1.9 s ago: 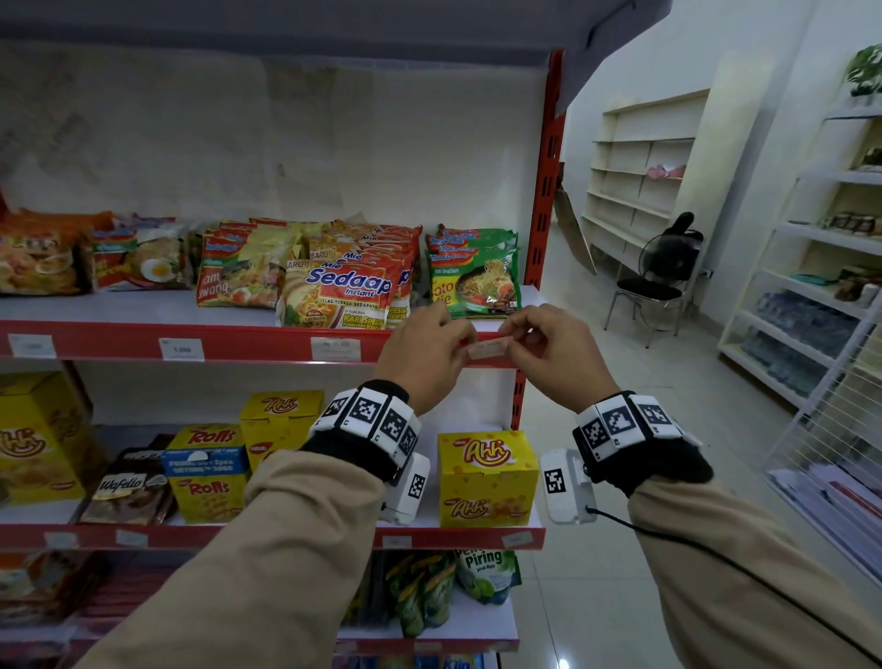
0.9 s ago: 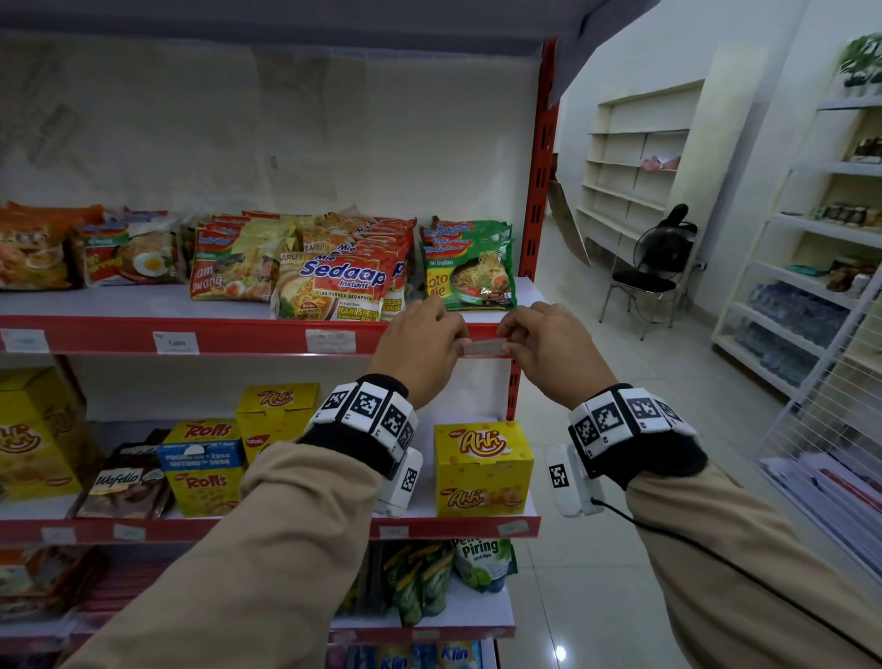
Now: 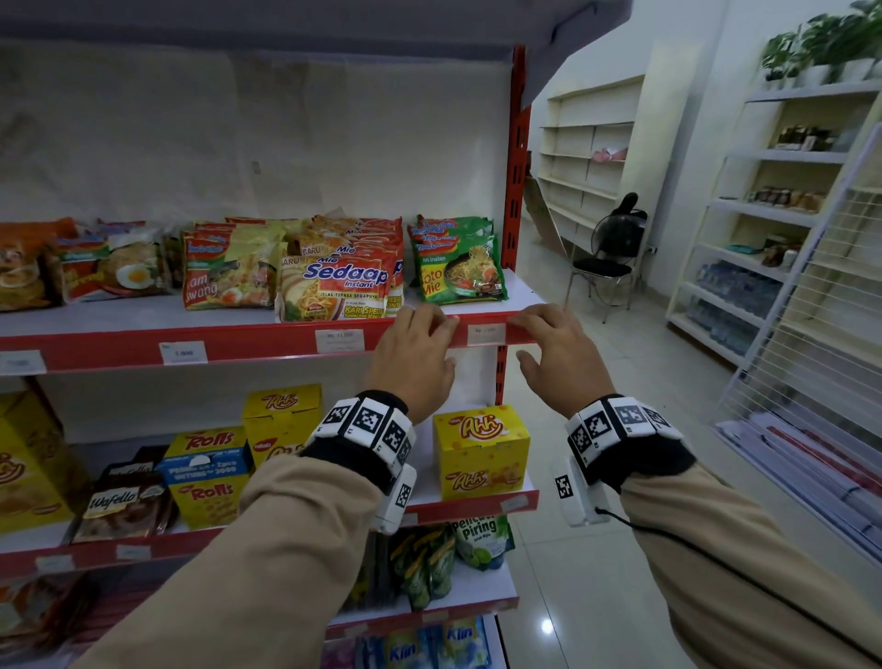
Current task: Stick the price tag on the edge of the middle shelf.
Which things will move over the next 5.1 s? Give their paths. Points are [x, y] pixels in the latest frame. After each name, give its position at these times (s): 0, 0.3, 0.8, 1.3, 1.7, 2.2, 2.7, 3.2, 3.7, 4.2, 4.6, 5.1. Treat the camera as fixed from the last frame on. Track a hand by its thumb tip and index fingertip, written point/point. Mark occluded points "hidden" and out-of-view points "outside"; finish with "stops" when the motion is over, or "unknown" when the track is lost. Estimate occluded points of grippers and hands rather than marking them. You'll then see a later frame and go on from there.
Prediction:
white paper price tag: [514, 503] [514, 503] [514, 503] [514, 503] [514, 503] [502, 510] [496, 497] [492, 503] [486, 509] stops
left hand: [455, 354]/[450, 317] [459, 434]/[458, 388] [485, 540]/[481, 488] [486, 548]/[481, 496] [479, 547]/[483, 505] [482, 535]/[481, 507] [484, 505]/[478, 498] [474, 514]/[474, 510] [476, 520]/[474, 504] [477, 516]/[474, 503] [473, 522]/[469, 506] [468, 528]/[468, 508]
right hand: [522, 352]/[512, 321] [521, 441]/[516, 417] [523, 535]/[526, 506] [525, 532]/[537, 499] [526, 520]/[521, 500] [514, 515]/[515, 506] [499, 505]/[499, 494] [506, 498]/[500, 495] [503, 501]/[498, 497] [503, 509]/[499, 505] stops

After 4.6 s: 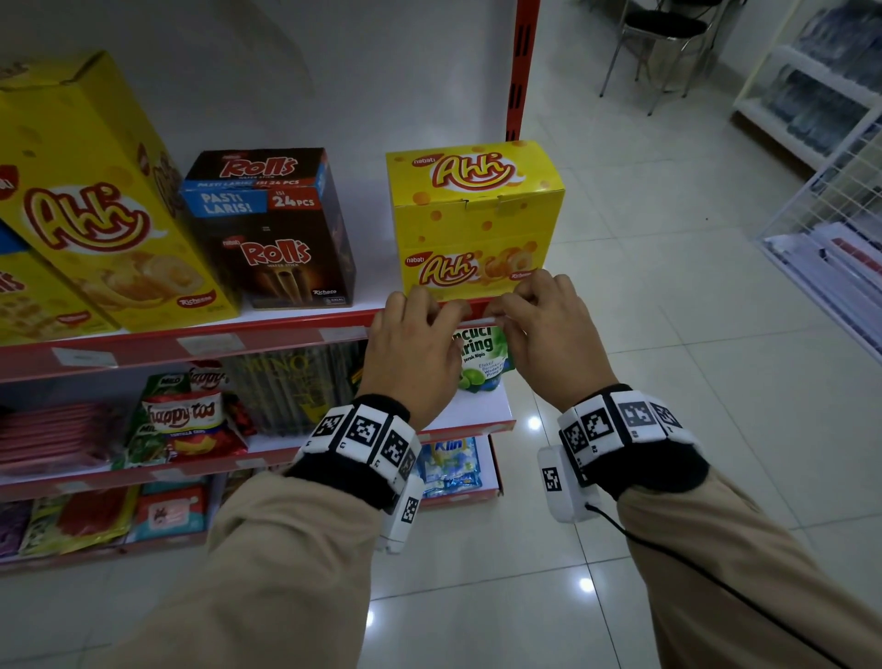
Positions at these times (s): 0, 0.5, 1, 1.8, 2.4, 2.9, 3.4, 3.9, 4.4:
white paper price tag: [343, 332] [343, 332] [343, 332] [343, 332] [333, 338] [343, 300] [312, 329] [290, 319] [289, 341]
left hand: [455, 337]/[450, 315] [448, 345]/[448, 316] [442, 356]/[443, 310] [286, 374]/[300, 331] [289, 373]/[300, 329] [286, 338]/[289, 320] [287, 333]/[286, 330] [263, 346]/[260, 322] [269, 352]/[270, 334]
right hand: [508, 316]/[499, 312] [508, 320]/[501, 312] [494, 333]/[491, 308] [364, 351]/[351, 325] [339, 338]/[347, 327] [336, 312]/[342, 288] [303, 334]/[308, 318] [320, 310]/[309, 308] [316, 340]/[317, 329]

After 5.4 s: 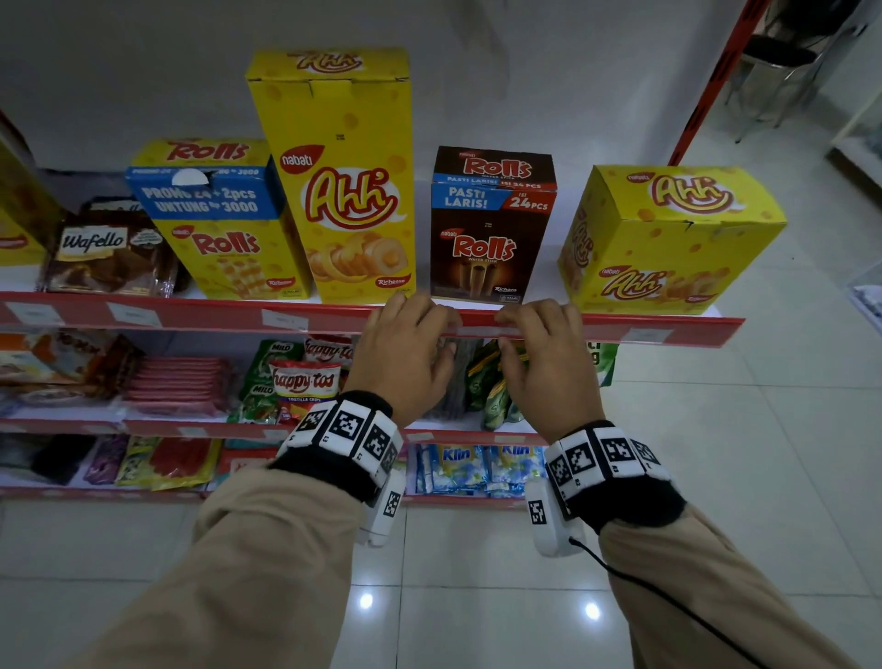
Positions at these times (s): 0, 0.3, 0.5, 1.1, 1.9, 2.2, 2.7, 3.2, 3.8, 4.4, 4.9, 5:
white paper price tag: [386, 324] [386, 324] [386, 324] [386, 324] [382, 310] [389, 298] [374, 316] [362, 307] [369, 325] [365, 327] stops
left hand: [447, 346]/[449, 324] [436, 357]/[448, 325] [396, 364]/[419, 327] [319, 372]/[352, 322] [338, 354]/[353, 313] [347, 323]/[350, 311] [344, 328]/[342, 323] [335, 329]/[335, 310] [330, 331]/[340, 317] stops
right hand: [509, 338]/[505, 318] [504, 351]/[497, 321] [479, 351]/[474, 319] [411, 349]/[407, 318] [397, 307]/[395, 304] [391, 300]/[406, 276] [368, 307]/[367, 273] [387, 304]/[382, 298] [386, 325]/[386, 313] [386, 324]/[392, 322] [397, 332]/[393, 317] [397, 334]/[392, 316]

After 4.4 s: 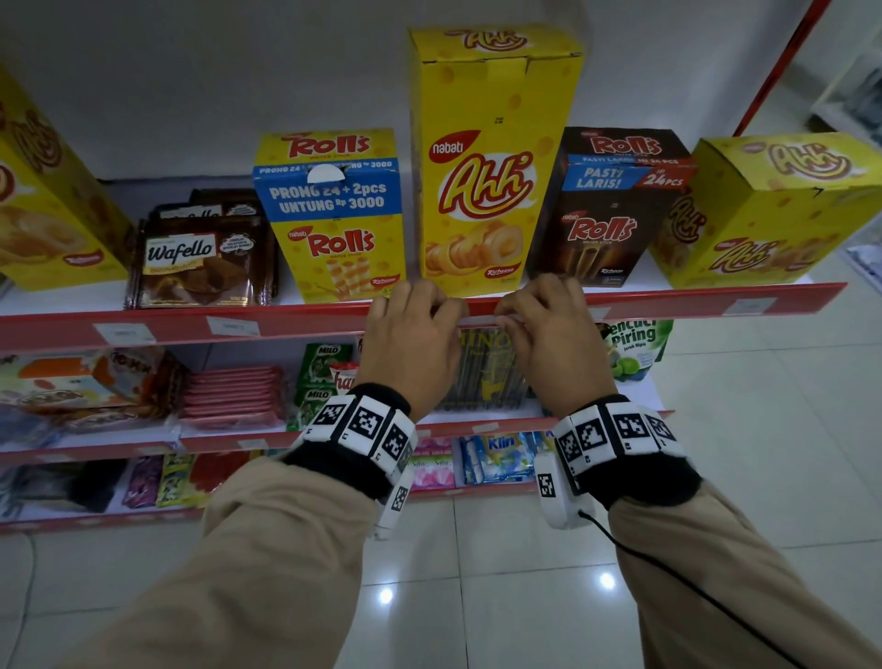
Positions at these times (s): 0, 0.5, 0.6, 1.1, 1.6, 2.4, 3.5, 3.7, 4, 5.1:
left hand: [447, 329]/[449, 312] [451, 333]/[453, 309] [449, 333]/[451, 309] [365, 356]/[371, 309] [344, 368]/[354, 315] [335, 368]/[352, 319] [345, 324]/[345, 320] [349, 330]/[344, 328] [349, 347]/[341, 338] [330, 348]/[331, 313]
right hand: [503, 315]/[505, 313] [516, 322]/[509, 308] [517, 324]/[509, 307] [445, 341]/[432, 307] [398, 350]/[392, 314] [389, 335]/[393, 316] [359, 328]/[375, 306] [365, 321]/[362, 300] [386, 301]/[379, 297] [384, 322]/[386, 317]

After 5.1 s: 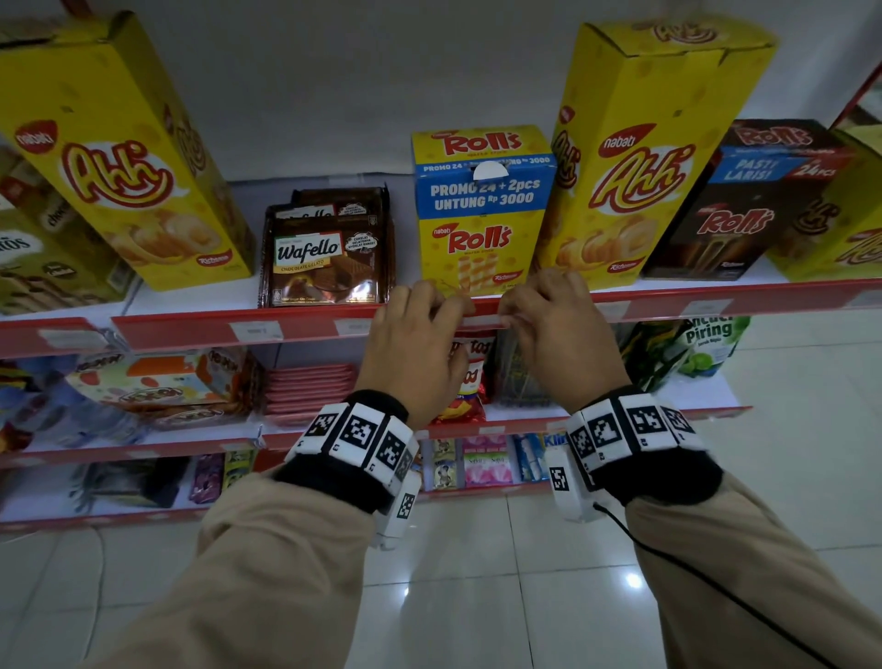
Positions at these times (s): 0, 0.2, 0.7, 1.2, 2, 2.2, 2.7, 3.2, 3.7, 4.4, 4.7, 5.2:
white paper price tag: [353, 327] [353, 327] [353, 327] [353, 327] [353, 327] [353, 327] [351, 328] [354, 329] [357, 328] [324, 319] [319, 331] [331, 309]
left hand: [460, 343]/[458, 310] [456, 342]/[457, 314] [455, 344]/[459, 315] [453, 345]/[456, 313] [324, 397]/[316, 313] [315, 396]/[315, 322] [318, 376]/[324, 318] [316, 371]/[324, 321] [317, 369]/[325, 323] [303, 327]/[305, 330] [304, 333]/[302, 331] [296, 328]/[298, 303]
right hand: [512, 317]/[511, 313] [508, 317]/[508, 313] [510, 319]/[511, 316] [525, 325]/[511, 312] [396, 361]/[385, 319] [391, 354]/[385, 320] [366, 342]/[359, 323] [357, 333]/[364, 321] [359, 327]/[360, 318] [318, 321]/[329, 298] [322, 311]/[311, 292] [355, 299]/[347, 296]

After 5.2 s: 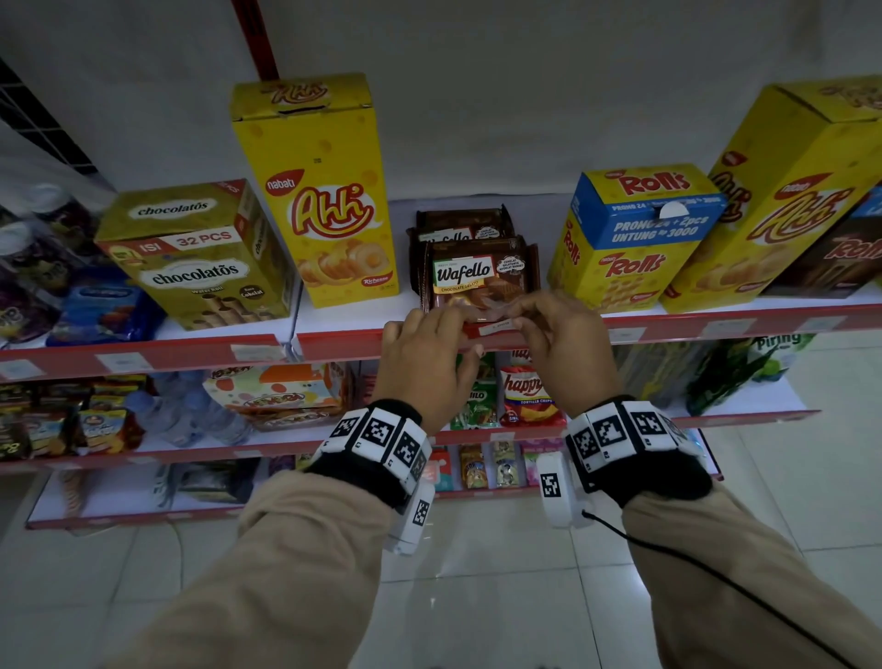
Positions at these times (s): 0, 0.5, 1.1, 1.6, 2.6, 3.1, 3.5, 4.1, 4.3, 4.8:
white paper price tag: [412, 344] [412, 344] [412, 344] [412, 344] [412, 344] [415, 349] [415, 351] [409, 324] [404, 336] [407, 340]
left hand: [474, 345]/[469, 321] [448, 356]/[472, 332] [450, 357]/[472, 331] [445, 362]/[471, 322] [365, 380]/[385, 333] [371, 396]/[390, 341] [368, 398]/[387, 348] [369, 333]/[378, 340] [372, 332]/[373, 339] [375, 341]/[375, 343]
right hand: [522, 319]/[514, 316] [525, 342]/[518, 336] [530, 343]/[520, 338] [522, 349]/[521, 336] [431, 362]/[423, 338] [427, 360]/[427, 341] [419, 359]/[420, 344] [401, 327]/[412, 305] [392, 336]/[400, 314] [393, 336]/[398, 323]

